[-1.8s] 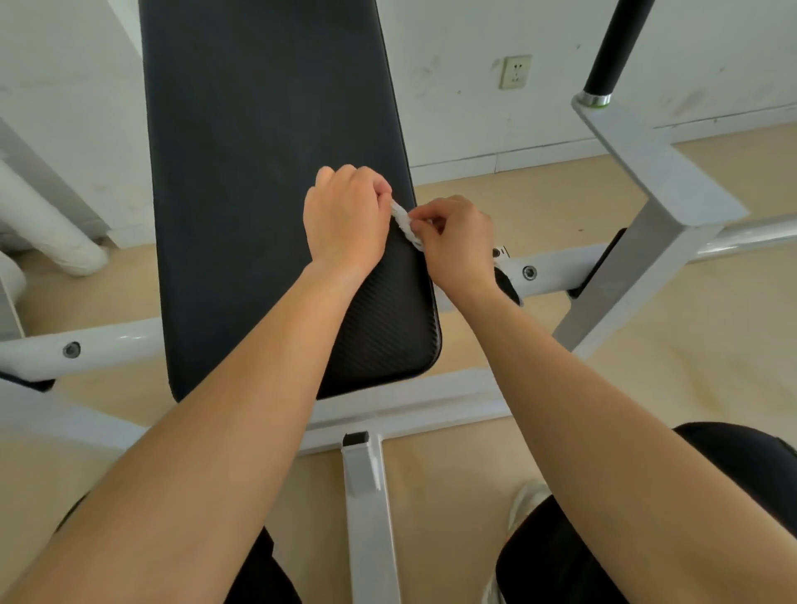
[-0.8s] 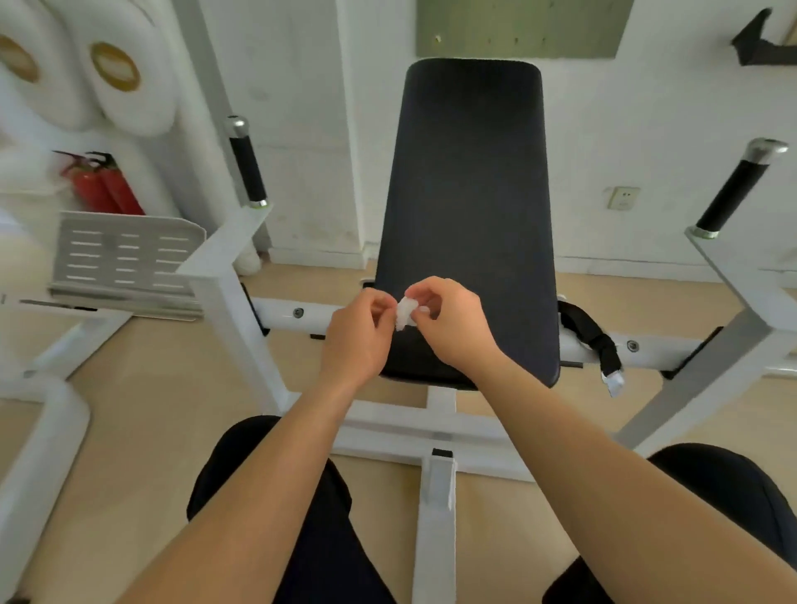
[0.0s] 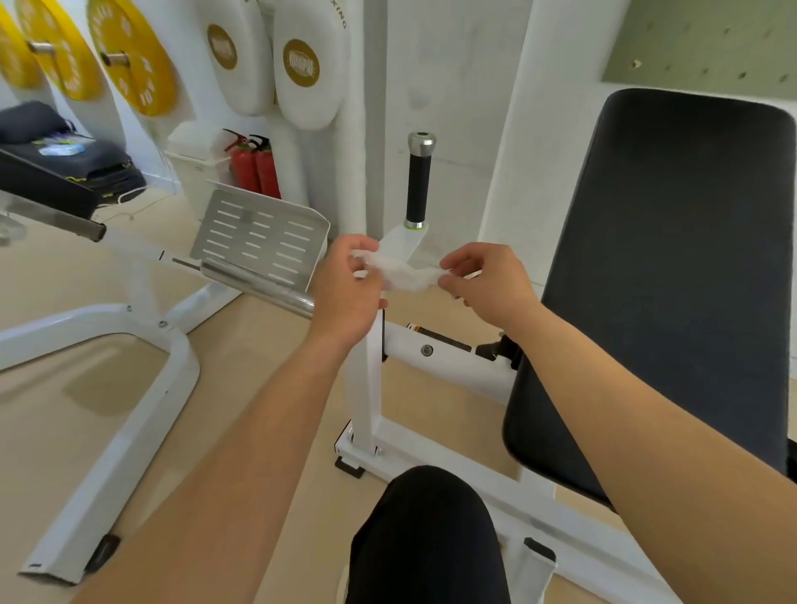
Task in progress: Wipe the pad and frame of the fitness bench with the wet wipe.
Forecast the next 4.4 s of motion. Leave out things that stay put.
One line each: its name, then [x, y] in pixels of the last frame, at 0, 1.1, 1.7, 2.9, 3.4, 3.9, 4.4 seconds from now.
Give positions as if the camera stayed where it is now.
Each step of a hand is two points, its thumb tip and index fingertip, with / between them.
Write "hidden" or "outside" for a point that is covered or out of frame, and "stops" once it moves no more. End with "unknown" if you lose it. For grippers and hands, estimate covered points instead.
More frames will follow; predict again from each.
white wet wipe: [401, 273] [417, 194] [407, 190] [424, 215] [426, 172] [417, 197] [426, 192]
left hand: [373, 271]/[377, 249] [416, 188]/[409, 177] [408, 184]/[404, 178] [419, 217]/[418, 211] [420, 165]/[418, 161] [411, 210]/[414, 208] [414, 192]/[414, 194]
right hand: [444, 277]/[443, 267] [450, 209]/[433, 190] [456, 214]/[441, 206] [440, 208]/[429, 198] [427, 158]/[432, 160] [418, 204]/[421, 208] [425, 194]/[427, 171]

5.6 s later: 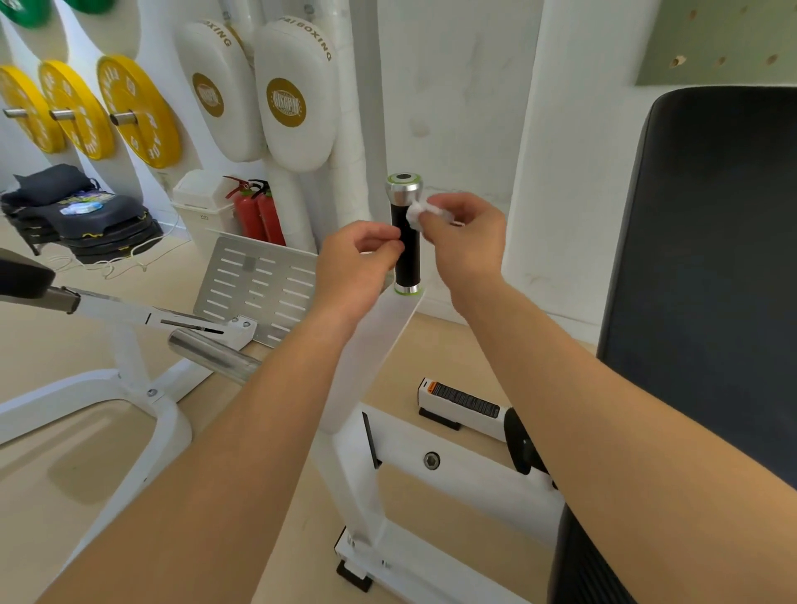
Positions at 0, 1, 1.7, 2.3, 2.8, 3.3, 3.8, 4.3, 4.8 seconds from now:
white wet wipe: [421, 214] [416, 254] [413, 237] [396, 334] [328, 388] [320, 375] [327, 375] stops
left hand: [396, 242]/[400, 233] [366, 255]/[365, 241] [362, 264]/[364, 251] [384, 341]/[381, 320] [300, 369]/[294, 363] [273, 368]/[255, 345] [245, 363]/[245, 350] [272, 358]/[262, 351] [270, 385]/[267, 376]
right hand: [418, 211]/[426, 204] [433, 247]/[414, 254] [431, 227]/[409, 217] [407, 344]/[405, 319] [355, 363]/[352, 359] [359, 361]/[352, 341] [365, 352]/[365, 327] [368, 351]/[374, 336] [356, 348]/[370, 325]

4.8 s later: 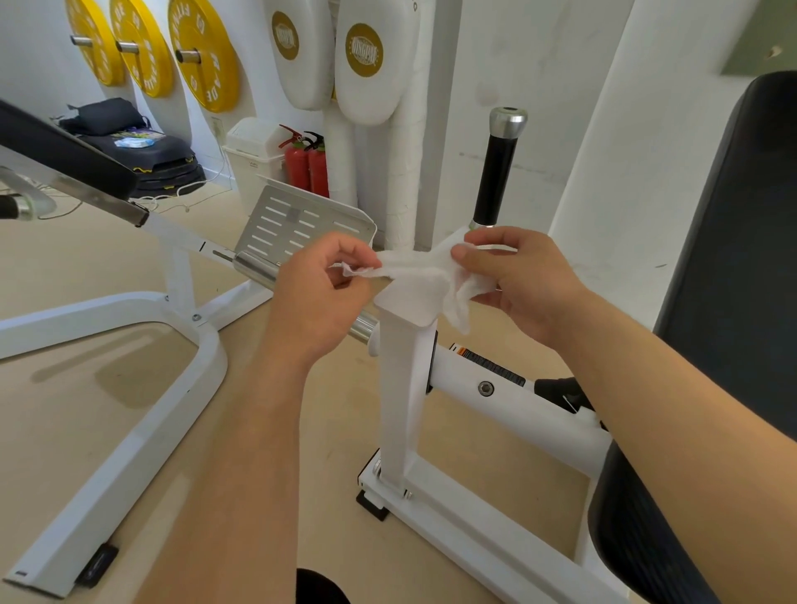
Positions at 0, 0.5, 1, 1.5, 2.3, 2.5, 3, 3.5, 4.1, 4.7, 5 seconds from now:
white wet wipe: [430, 276] [423, 282] [436, 303] [444, 266] [461, 263] [464, 266] [471, 240] [462, 248] [450, 260] [466, 237] [447, 257]
left hand: [373, 277]/[377, 265] [382, 277]/[370, 247] [418, 265]/[405, 280] [447, 250]/[438, 253] [457, 252]/[440, 252] [458, 252]/[441, 253] [470, 231]/[455, 232] [466, 241]/[433, 240] [456, 254]/[424, 255] [474, 228]/[447, 233] [454, 250]/[430, 254]
right hand: [454, 256]/[464, 242] [464, 296]/[461, 273] [463, 293]/[463, 331] [455, 261]/[451, 278] [477, 256]/[490, 250] [479, 263]/[480, 271] [474, 237]/[485, 251] [467, 245]/[477, 260] [458, 256]/[469, 271] [477, 233]/[483, 248] [460, 254]/[471, 265]

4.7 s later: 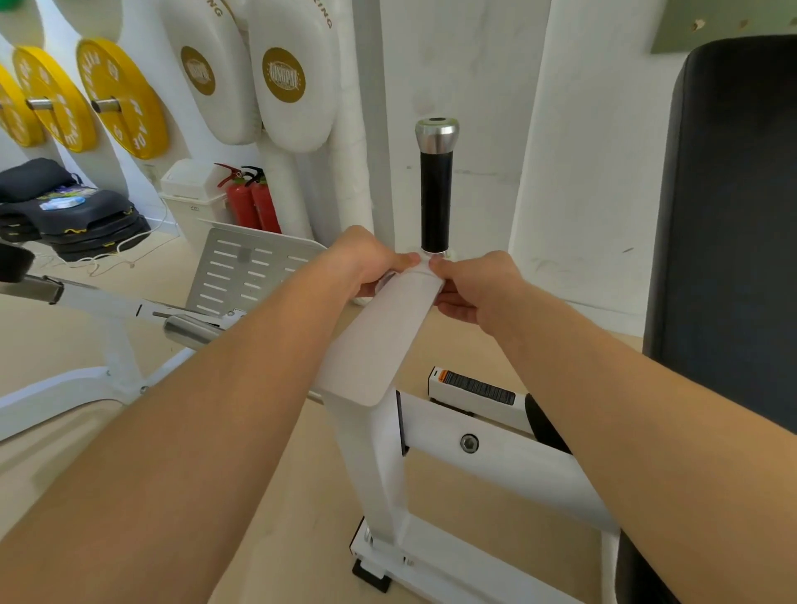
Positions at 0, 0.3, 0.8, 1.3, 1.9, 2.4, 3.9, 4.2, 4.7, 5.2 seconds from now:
white wet wipe: [417, 268] [396, 297] [384, 313] [391, 309] [348, 382] [347, 384] [367, 408] [361, 400] [362, 405] [373, 465]
left hand: [424, 256]/[395, 265] [404, 288]/[378, 296] [388, 307]/[367, 312] [393, 305]/[372, 304] [340, 361]/[327, 356] [332, 361]/[322, 356] [336, 438]/[349, 453] [330, 411]/[350, 421] [332, 416]/[345, 436] [348, 460]/[357, 482]
right hand: [428, 263]/[438, 277] [409, 294]/[425, 303] [394, 313]/[411, 322] [397, 309]/[419, 310] [355, 373]/[386, 398] [358, 368]/[386, 383] [375, 444]/[409, 398] [368, 419]/[406, 375] [369, 429]/[410, 384] [377, 469]/[410, 433]

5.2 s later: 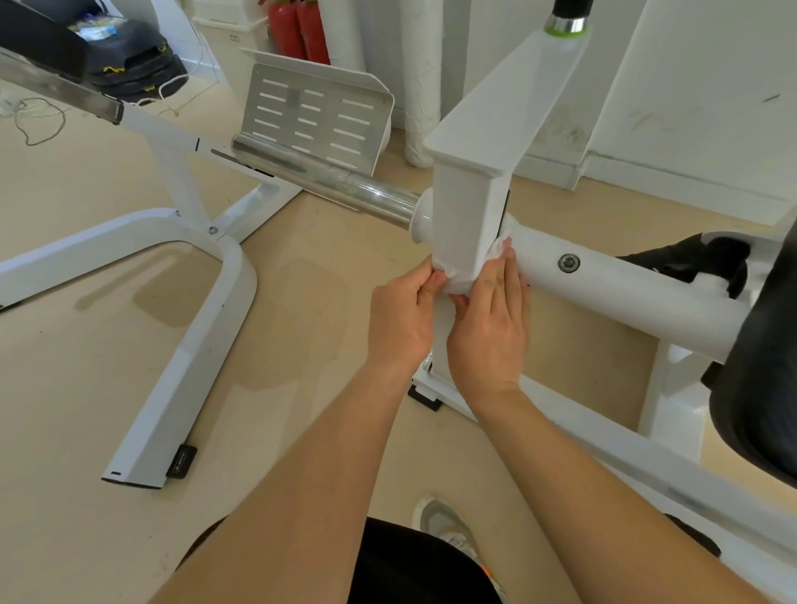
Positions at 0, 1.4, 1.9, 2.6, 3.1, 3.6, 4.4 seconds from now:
white wet wipe: [463, 276] [456, 327] [458, 353] [453, 309] [600, 329] [563, 264] [541, 253]
left hand: [438, 269]/[446, 290] [434, 321]/[444, 337] [432, 356]/[435, 373] [438, 312]/[437, 301] [564, 312]/[554, 319] [537, 275]/[532, 273] [532, 261]/[550, 275]
right hand: [464, 282]/[506, 248] [454, 336]/[480, 319] [455, 366]/[479, 342] [469, 320]/[477, 307] [620, 291]/[637, 259] [585, 235]/[569, 240] [563, 237]/[558, 256]

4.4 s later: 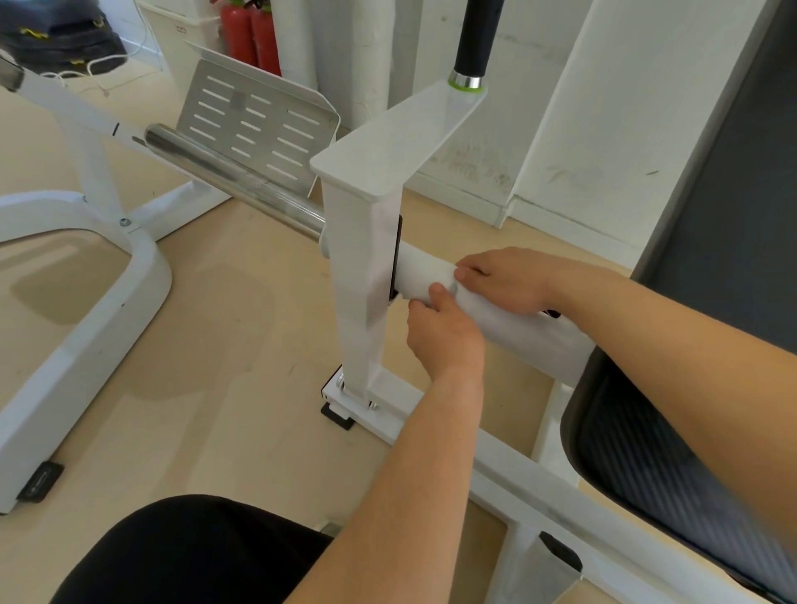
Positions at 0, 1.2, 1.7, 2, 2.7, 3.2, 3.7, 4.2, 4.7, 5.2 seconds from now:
white wet wipe: [438, 279] [471, 297] [487, 310] [541, 337] [481, 319] [492, 339] [533, 303] [523, 288] [718, 467] outside
left hand: [428, 285]/[447, 301] [473, 313]/[491, 331] [471, 313]/[489, 323] [519, 335]/[531, 355] [461, 314]/[450, 352] [496, 331]/[498, 326] [533, 346]/[539, 314] [524, 325]/[538, 308] [697, 473]/[704, 435] outside
right hand: [457, 266]/[456, 283] [469, 284]/[478, 297] [477, 280]/[480, 286] [522, 313]/[542, 315] [505, 286]/[528, 308] [504, 366]/[490, 329] [602, 414]/[568, 385] [624, 434]/[592, 408] [757, 542]/[743, 470] outside

